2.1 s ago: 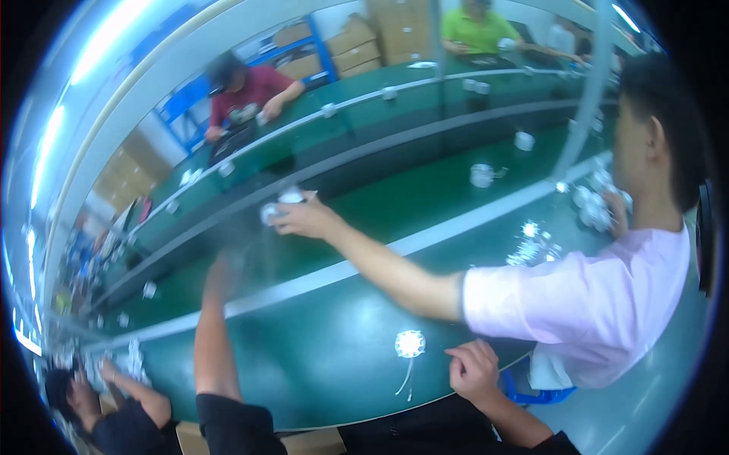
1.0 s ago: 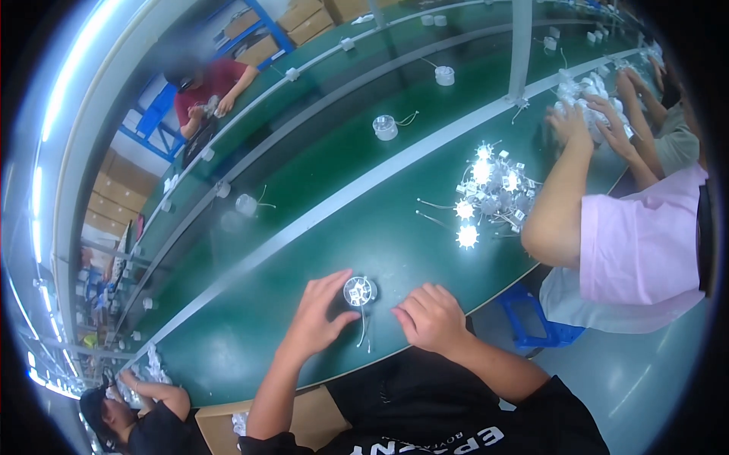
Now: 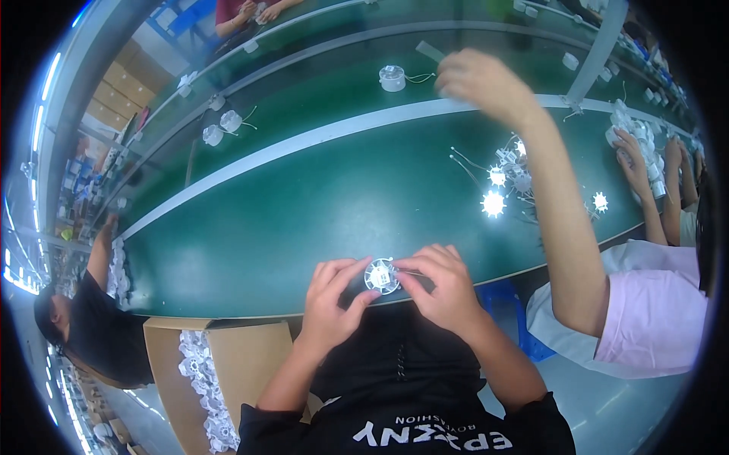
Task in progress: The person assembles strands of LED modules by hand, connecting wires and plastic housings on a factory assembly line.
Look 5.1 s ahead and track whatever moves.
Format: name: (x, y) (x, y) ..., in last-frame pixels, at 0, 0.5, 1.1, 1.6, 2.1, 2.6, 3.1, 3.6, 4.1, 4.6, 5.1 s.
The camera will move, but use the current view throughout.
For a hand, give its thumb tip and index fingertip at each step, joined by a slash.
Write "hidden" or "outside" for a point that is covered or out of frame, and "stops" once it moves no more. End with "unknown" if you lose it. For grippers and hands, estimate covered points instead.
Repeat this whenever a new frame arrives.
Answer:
round LED housing with wires: (382, 275) (357, 288) (350, 287) (387, 264) (390, 260) (387, 257) (379, 256) (378, 252) (387, 250) (388, 242) (394, 235)
left hand: (375, 296)/(366, 261) (369, 299)/(368, 270) (369, 298)/(368, 272) (387, 270)/(394, 244) (388, 266)/(399, 244) (394, 264)/(403, 243) (395, 266)/(398, 246) (384, 269)/(397, 245) (379, 263)/(392, 239) (387, 251)/(398, 227) (407, 250)/(418, 230)
right hand: (400, 277)/(395, 266) (399, 291)/(390, 274) (386, 275)/(385, 263) (413, 251)/(409, 247) (404, 259)/(408, 248) (410, 270)/(422, 257) (408, 266)/(419, 254) (407, 260)/(406, 252) (401, 257)/(406, 254) (400, 252)/(412, 249) (413, 245)/(424, 243)

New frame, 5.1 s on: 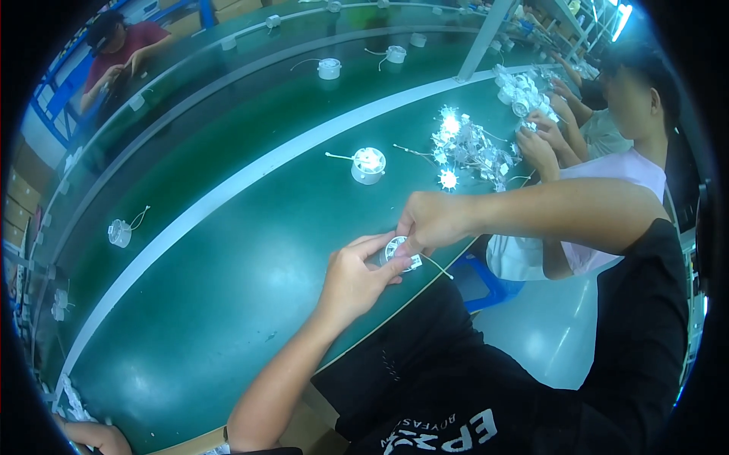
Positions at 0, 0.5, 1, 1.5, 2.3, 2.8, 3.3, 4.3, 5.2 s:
round LED housing with wires: (402, 254) (403, 246) (407, 245) (412, 252) (408, 242) (396, 297) (341, 390) (286, 391) (335, 149)
round LED housing with wires: (329, 69) (329, 69) (329, 69) (329, 69) (329, 69) (329, 69) (329, 69) (68, 261) (211, 322)
left hand: (405, 265)/(394, 243) (408, 260)/(397, 236) (414, 249)/(403, 236) (412, 251)/(410, 237) (403, 245)/(406, 228) unknown
right hand: (403, 258)/(406, 252) (406, 252)/(408, 250) (413, 247)/(418, 244) (420, 253)/(418, 251) (416, 241)/(410, 243) (408, 294)/(406, 281) (349, 397)/(336, 354) (302, 400)/(274, 370) (347, 166)/(319, 121)

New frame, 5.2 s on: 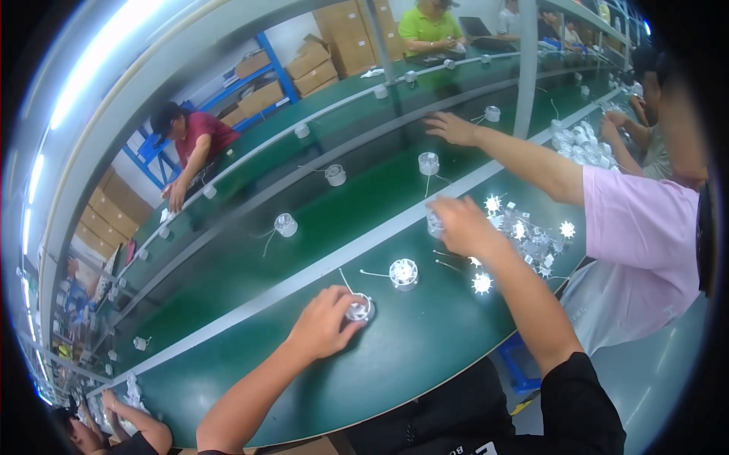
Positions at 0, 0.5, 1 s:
round LED housing with wires: (359, 308) (361, 341) (361, 341)
round LED housing with wires: (335, 174) (335, 174) (313, 229)
left hand: (356, 323)/(358, 301) (293, 210)/(301, 193) (308, 245)/(318, 224)
right hand: (444, 232)/(430, 208) (487, 330)/(480, 329) (488, 334)/(480, 330)

